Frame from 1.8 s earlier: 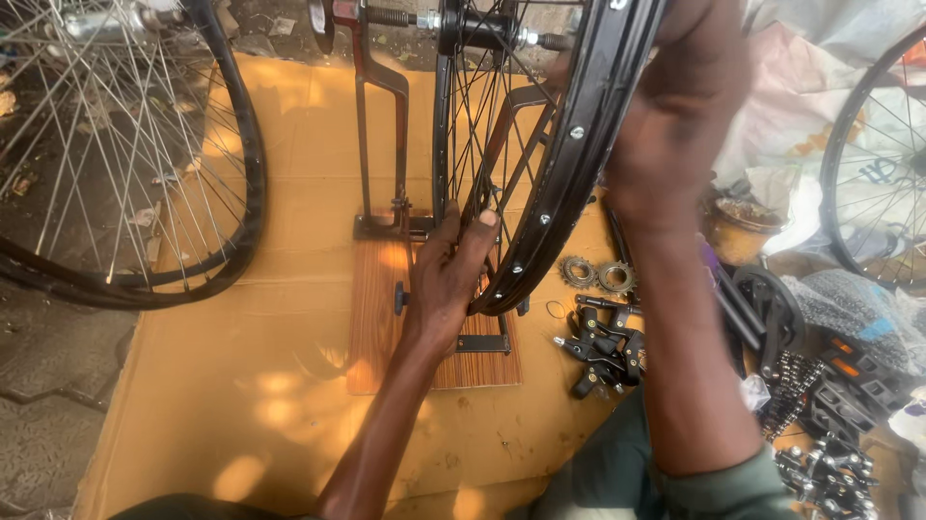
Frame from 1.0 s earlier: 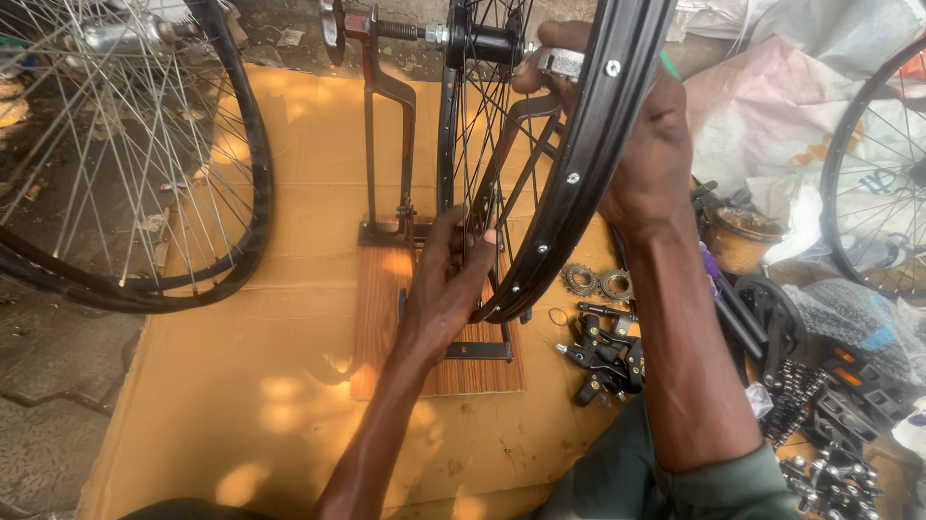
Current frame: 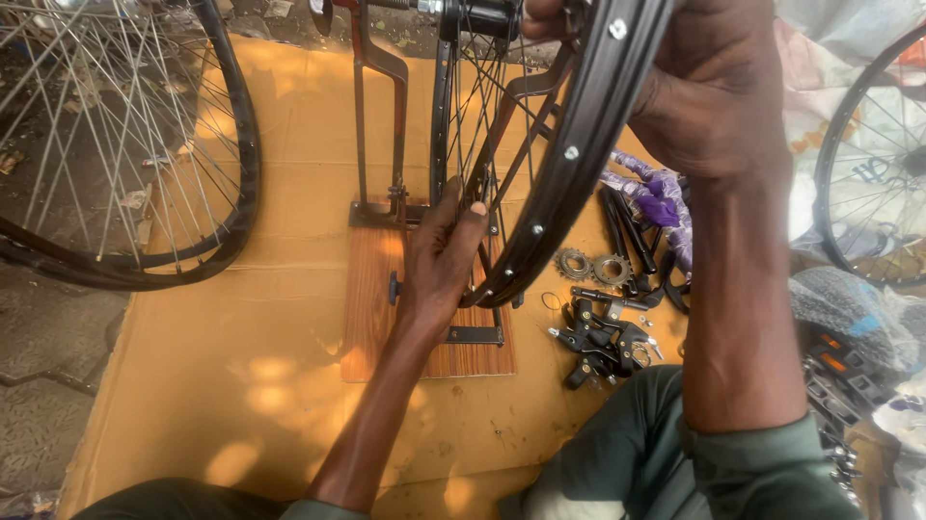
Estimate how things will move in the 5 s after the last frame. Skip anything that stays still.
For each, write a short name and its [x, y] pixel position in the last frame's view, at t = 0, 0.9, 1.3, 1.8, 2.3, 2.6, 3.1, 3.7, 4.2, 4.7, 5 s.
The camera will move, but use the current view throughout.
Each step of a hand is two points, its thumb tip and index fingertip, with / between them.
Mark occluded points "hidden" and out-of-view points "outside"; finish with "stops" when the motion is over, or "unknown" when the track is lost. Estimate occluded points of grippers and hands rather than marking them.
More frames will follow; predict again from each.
round silver spoke wrench: hidden hidden [576, 37] hidden hidden hidden [547, 85] [556, 89] [565, 93] [560, 58] [565, 74]
left hand: [479, 209]/[473, 187] [501, 208]/[460, 174] [510, 191]/[475, 172] [515, 180]/[473, 167] [503, 188]/[477, 168] [508, 175]/[480, 162] [511, 188]/[459, 180] [508, 186]/[461, 186] [509, 181]/[471, 186] [508, 217]/[481, 192] [509, 215]/[480, 191]
right hand: [595, 78]/[595, 29] [599, 95]/[606, 63] outside [605, 42]/[649, 19] [574, 54]/[602, 54] [548, 69]/[593, 46] [587, 67]/[539, 61] [544, 65]/[583, 85] [523, 115]/[574, 113] [584, 77]/[586, 45] [636, 65]/[596, 33]

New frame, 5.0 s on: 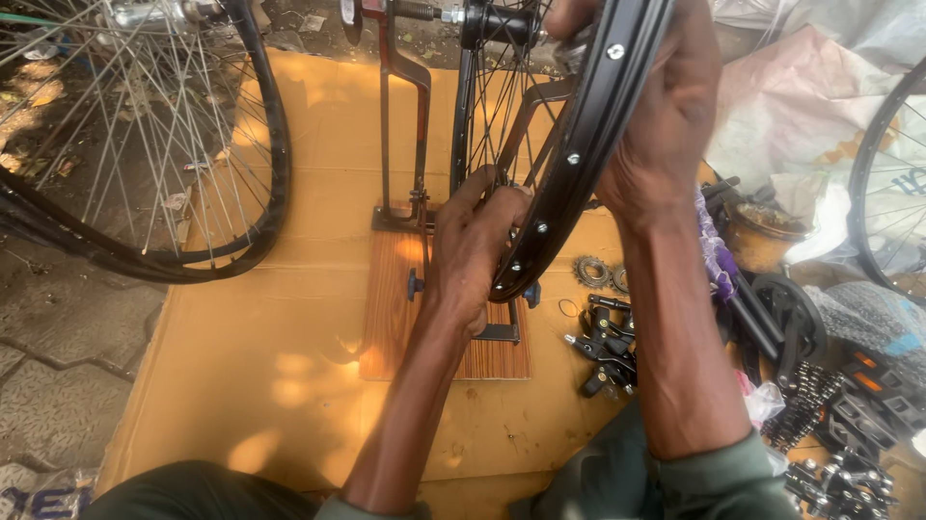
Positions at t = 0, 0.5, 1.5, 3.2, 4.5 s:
black spoked bicycle wheel: [553, 139] [551, 142] [554, 141] [542, 184] [540, 238]
round silver spoke wrench: [569, 55] [568, 71] [567, 97] hidden [620, 244]
left hand: [517, 206]/[492, 186] [518, 198]/[485, 177] [526, 201]/[472, 186] [527, 197]/[477, 187] [540, 177]/[517, 195]
right hand: [640, 43]/[601, 13] [562, 75]/[615, 79] [580, 72]/[558, 56] [604, 80]/[613, 93] [626, 295]/[611, 316]

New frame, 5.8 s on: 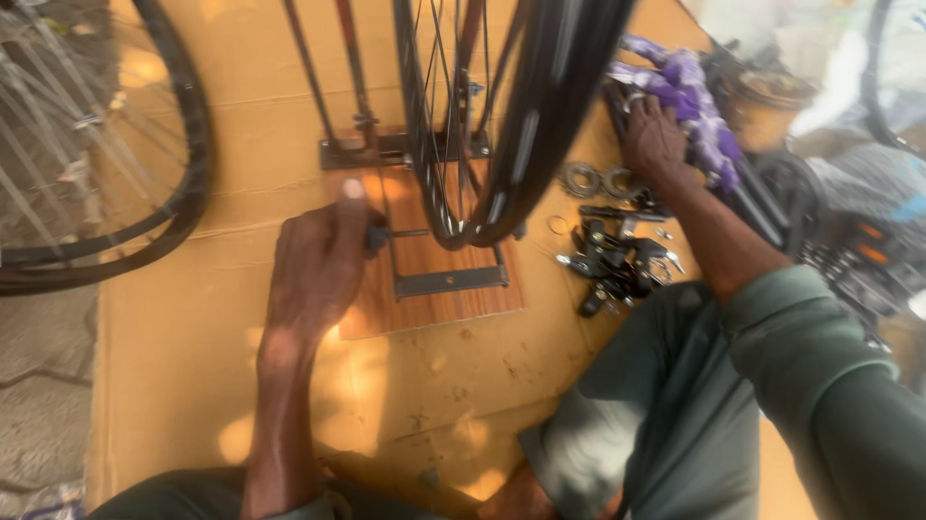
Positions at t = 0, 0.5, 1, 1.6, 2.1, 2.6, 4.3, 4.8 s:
black spoked bicycle wheel: [506, 104] [506, 104] [506, 104] [506, 104] [539, 88] [549, 119] [529, 164] [556, 100]
round silver spoke wrench: [634, 100] [614, 162] [588, 243] [590, 265] [586, 273] [568, 268] [564, 259] [553, 265]
left hand: [354, 178]/[386, 232] [308, 165]/[360, 215] [277, 179]/[356, 195] [540, 263]/[472, 164] [564, 143]/[555, 70] [559, 34]/[550, 23] outside [460, 115]/[449, 120]
right hand: [618, 108]/[617, 74] [595, 98]/[627, 82] [584, 253]/[594, 238] [577, 289]/[630, 220] [575, 296]/[601, 239] [559, 292]/[576, 243] [562, 281]/[562, 240] [554, 285]/[555, 247]

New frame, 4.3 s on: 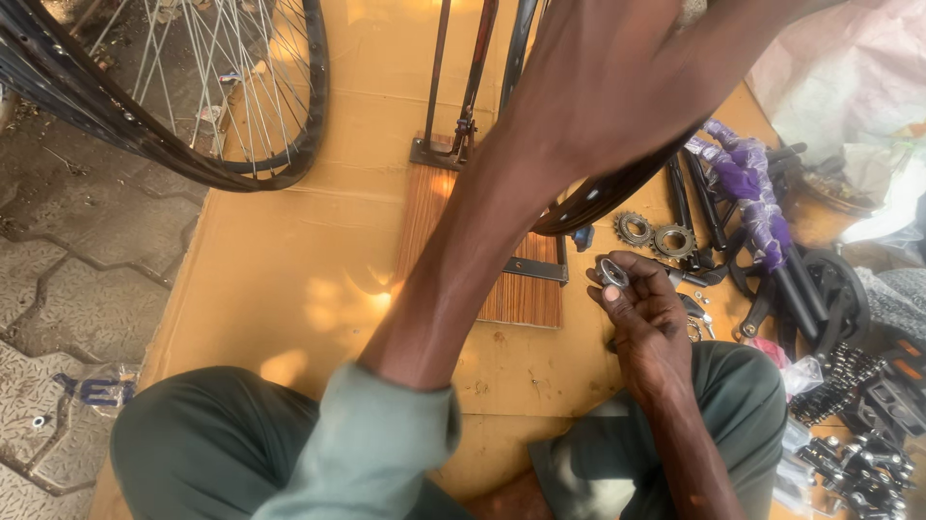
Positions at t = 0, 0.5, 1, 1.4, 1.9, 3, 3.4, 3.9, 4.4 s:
black spoked bicycle wheel: [615, 173] [650, 128] [685, 67] [631, 120] [629, 118] [596, 109] [578, 120] [583, 106] [635, 58]
round silver spoke wrench: [612, 272] [601, 277] [594, 280] [588, 285] [584, 284] [649, 207] [665, 196] [647, 178] outside
left hand: outside [617, 98]/[586, 114] [738, 76]/[654, 123] [597, 202]/[569, 209] [595, 212]/[569, 202] [536, 237]/[545, 196] [530, 233]/[543, 214] [525, 234]/[542, 215] [586, 208]/[572, 162]
right hand: [605, 292]/[612, 259] [596, 296]/[604, 265] [597, 293]/[598, 282] [592, 295]/[594, 293] [592, 291]/[586, 294] [637, 232]/[709, 180] [648, 225]/[733, 159] [630, 207]/[688, 137] outside

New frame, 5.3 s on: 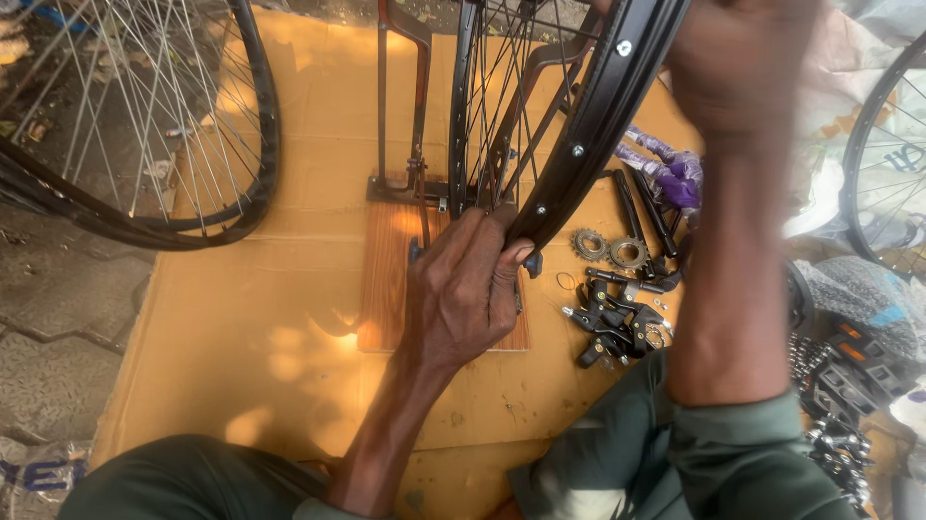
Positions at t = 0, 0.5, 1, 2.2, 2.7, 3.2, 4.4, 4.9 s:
black spoked bicycle wheel: [557, 113] [558, 110] [558, 103] [539, 162] [552, 133] [556, 108] [564, 47] [567, 53]
left hand: [521, 234]/[515, 214] [530, 227]/[519, 209] [521, 227]/[514, 190] [515, 221]/[517, 195] [526, 232]/[486, 177] [520, 229]/[505, 239] [530, 225]/[514, 209] [512, 236]/[512, 199]
right hand: outside outside [607, 3]/[601, 21] unknown

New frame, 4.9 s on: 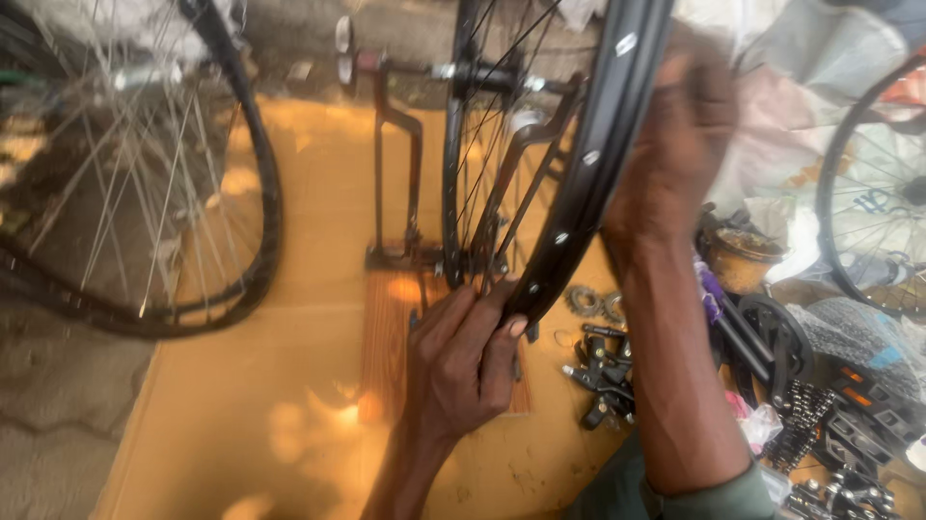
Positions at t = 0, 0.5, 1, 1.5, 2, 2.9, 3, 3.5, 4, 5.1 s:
black spoked bicycle wheel: [550, 153] [545, 180] [480, 205] [338, 222] [453, 187] [517, 166] [519, 167] [532, 140] [530, 143] [551, 166]
round silver spoke wrench: [527, 120] [527, 120] [527, 120] [527, 120] [571, 185] [648, 296] [641, 292] [628, 227] [619, 156] [578, 86]
left hand: [513, 314]/[511, 279] [504, 316]/[505, 281] [498, 325]/[488, 287] [430, 336]/[431, 294] [440, 323]/[419, 294] [492, 330]/[489, 315] [492, 331]/[489, 317] [494, 332]/[492, 323] [492, 331]/[493, 326] [503, 321]/[495, 330]
right hand: [654, 72]/[650, 71] [562, 270]/[554, 265] [395, 387]/[395, 379] [98, 363]/[90, 315] [350, 471]/[333, 466] [625, 325]/[663, 265] [619, 323]/[658, 262] [640, 239]/[642, 193] [642, 159]/[643, 118] [543, 97]/[610, 67]

